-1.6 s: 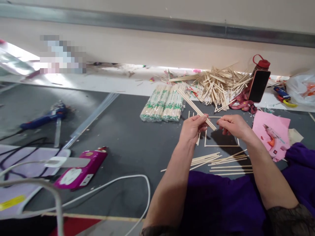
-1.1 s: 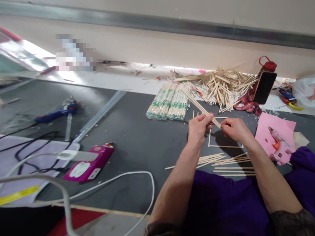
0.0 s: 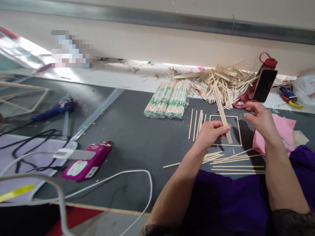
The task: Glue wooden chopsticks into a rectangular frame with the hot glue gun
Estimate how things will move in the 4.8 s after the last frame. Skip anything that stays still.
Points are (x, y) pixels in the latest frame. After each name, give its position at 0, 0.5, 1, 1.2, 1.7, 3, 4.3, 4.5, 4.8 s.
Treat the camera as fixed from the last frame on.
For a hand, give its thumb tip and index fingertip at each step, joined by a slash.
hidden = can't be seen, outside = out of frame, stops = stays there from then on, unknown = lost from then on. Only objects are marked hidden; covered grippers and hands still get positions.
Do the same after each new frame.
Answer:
bunch of bare wooden chopsticks: (223, 114) (231, 117) (238, 113) (238, 113) (245, 109) (235, 115) (223, 127) (223, 126) (223, 124)
left hand: (231, 128)/(230, 128) (234, 134)/(232, 138) (189, 115)/(189, 113) (189, 137)/(191, 136) (205, 163)/(207, 163) (227, 149)/(230, 148) (204, 107)/(204, 108) (190, 98)/(192, 97) (183, 84)/(183, 79)
right hand: (245, 113)/(245, 109) (227, 120)/(231, 125) (234, 115)/(236, 120) (234, 115)/(236, 120) (241, 111)/(243, 115) (233, 113)/(236, 119) (221, 126)/(226, 131) stops

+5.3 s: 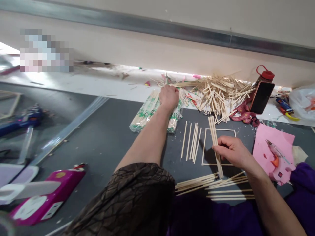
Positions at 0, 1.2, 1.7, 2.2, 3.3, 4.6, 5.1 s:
bunch of bare wooden chopsticks: (216, 147) (216, 148) (214, 150) (232, 138) hidden (228, 139) (228, 140)
opened plastic pack of wrapped chopsticks: (175, 115) (169, 101) (163, 96) (168, 114) stops
clear green-printed chopstick wrapper: hidden hidden hidden (189, 100) (222, 131) (211, 128) (212, 131)
single pair of wooden chopsticks: hidden hidden hidden (188, 99) hidden (205, 120) (206, 124)
left hand: (176, 91)/(177, 92) (176, 110)/(183, 108) (174, 101)/(175, 104) (165, 76)/(166, 81) (225, 123)/(229, 127) (188, 109)/(185, 107) (202, 113)/(205, 115)
right hand: (215, 148)/(220, 154) (215, 150)/(222, 155) (213, 151)/(220, 156) (230, 134)/(228, 136) unknown

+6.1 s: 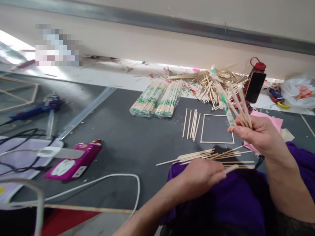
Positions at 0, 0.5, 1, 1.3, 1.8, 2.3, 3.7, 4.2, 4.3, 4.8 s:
bunch of bare wooden chopsticks: (245, 118) (221, 168) (225, 168) (217, 170) (219, 169) (226, 151) (297, 134) outside outside outside
opened plastic pack of wrapped chopsticks: (169, 100) (169, 100) (169, 100) (169, 100) (169, 100) (169, 100) (261, 132) outside outside hidden
clear green-printed chopstick wrapper: (223, 98) (221, 173) (227, 183) (220, 185) (216, 183) hidden (232, 206) stops
single pair of wooden chopsticks: (227, 170) (211, 201) (214, 200) stops
left hand: (226, 175)/(220, 182) (232, 210)/(233, 199) (218, 173)/(223, 171) (216, 176)/(225, 177) (218, 177)/(227, 176) unknown
right hand: (229, 130)/(232, 133) (229, 179)/(237, 182) (231, 185)/(239, 186) (230, 187)/(235, 187) (228, 185)/(233, 187) (231, 162)/(231, 168) (271, 133)/(261, 142) unknown

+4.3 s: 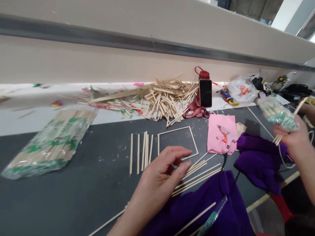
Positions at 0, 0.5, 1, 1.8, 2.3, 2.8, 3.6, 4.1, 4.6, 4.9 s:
bunch of bare wooden chopsticks: (291, 120) (273, 108) (165, 128) (163, 136) (171, 133) (169, 131) (145, 126) (129, 126) (159, 131) (177, 119)
left hand: (188, 162)/(193, 156) (185, 163)/(189, 158) (151, 135)/(155, 131) (156, 123)/(161, 124) (171, 133)/(176, 131) (168, 124)/(168, 132) (134, 117)/(138, 120) (107, 116)/(117, 117) (155, 124)/(160, 129) (102, 121)/(88, 115)
right hand: (285, 109)/(285, 116) (262, 109)/(257, 110) (152, 121)/(143, 136) (164, 142)/(165, 145) (173, 142)/(172, 145) (171, 139)/(173, 144) (175, 140)/(171, 142) (179, 130)/(178, 130) (158, 145)/(159, 141) (165, 129)/(166, 135)

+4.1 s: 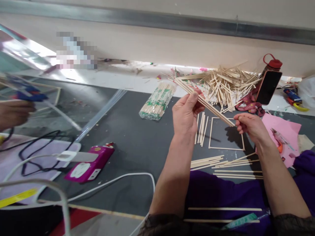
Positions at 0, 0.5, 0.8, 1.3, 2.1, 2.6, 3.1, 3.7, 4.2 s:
bunch of bare wooden chopsticks: (204, 102) (230, 114) (248, 108) (243, 109) (220, 112) (186, 93) (168, 97) (180, 94) (176, 94)
full plastic pack of wrapped chopsticks: (158, 100) (158, 100) (158, 100) (169, 101) (177, 110) (174, 112) (171, 114) (178, 111) (177, 110)
left hand: (199, 90)/(201, 93) (233, 107)/(232, 113) (186, 93)/(179, 86) (169, 103)/(163, 99) (174, 101)/(170, 97) unknown
right hand: (237, 119)/(235, 118) (226, 127)/(224, 123) (237, 115)/(230, 120) (235, 119)/(229, 123) (217, 125)/(222, 138) (182, 105)/(184, 108) (174, 106)/(175, 106) (180, 104)/(180, 104) (177, 106)/(177, 106)

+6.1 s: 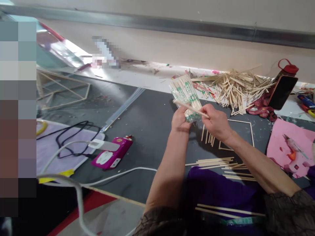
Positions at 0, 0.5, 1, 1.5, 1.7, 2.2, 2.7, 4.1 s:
bunch of bare wooden chopsticks: (193, 109) (221, 93) (218, 94) (235, 88) (231, 110) (227, 116) (218, 120) (212, 125)
full plastic pack of wrapped chopsticks: (186, 97) (203, 102) (208, 113) (205, 109) (203, 104) (199, 107) (195, 115) (190, 116)
left hand: (191, 102)/(192, 100) (194, 102)/(201, 102) (214, 114)/(209, 102) (203, 111)/(201, 102) (202, 104)/(199, 97) (193, 102)/(191, 101) unknown
right hand: (204, 115)/(201, 112) (211, 92)/(213, 99) (203, 102)/(212, 106) (224, 100)/(225, 102) (221, 115)/(223, 119) (216, 123)/(219, 128) (209, 122)/(210, 125) (201, 129)/(205, 135)

